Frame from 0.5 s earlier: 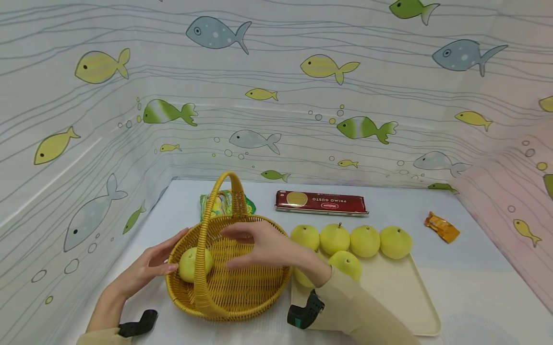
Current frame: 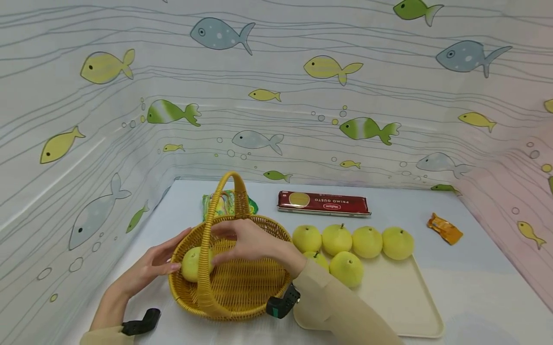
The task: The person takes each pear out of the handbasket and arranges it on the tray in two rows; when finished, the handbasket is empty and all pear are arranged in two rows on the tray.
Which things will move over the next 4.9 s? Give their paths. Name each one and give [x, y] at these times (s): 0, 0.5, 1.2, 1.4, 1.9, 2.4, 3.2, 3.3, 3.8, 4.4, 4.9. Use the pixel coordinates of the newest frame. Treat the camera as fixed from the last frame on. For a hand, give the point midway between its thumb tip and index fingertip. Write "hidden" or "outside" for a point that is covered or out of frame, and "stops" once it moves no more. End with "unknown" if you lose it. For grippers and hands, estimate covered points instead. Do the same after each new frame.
yellow-green pear: [197, 265] [197, 265] [198, 280] [199, 282] [202, 285] [212, 275] [236, 262] [239, 260] [250, 259] [271, 250] [284, 241]
right hand: [203, 248] [195, 260] [192, 275] [193, 278] [196, 284] [201, 278] [227, 260] [230, 259] [243, 257] [263, 247] [277, 238]

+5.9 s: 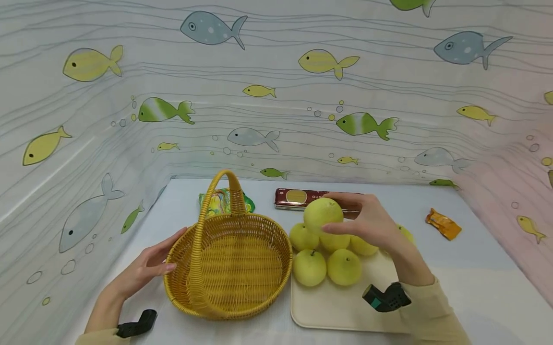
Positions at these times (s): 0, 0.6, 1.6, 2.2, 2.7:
yellow-green pear: [323, 218] [364, 232] [385, 254] [382, 273] [383, 275]
right hand: [320, 215] [362, 224] [382, 250] [377, 269] [383, 271]

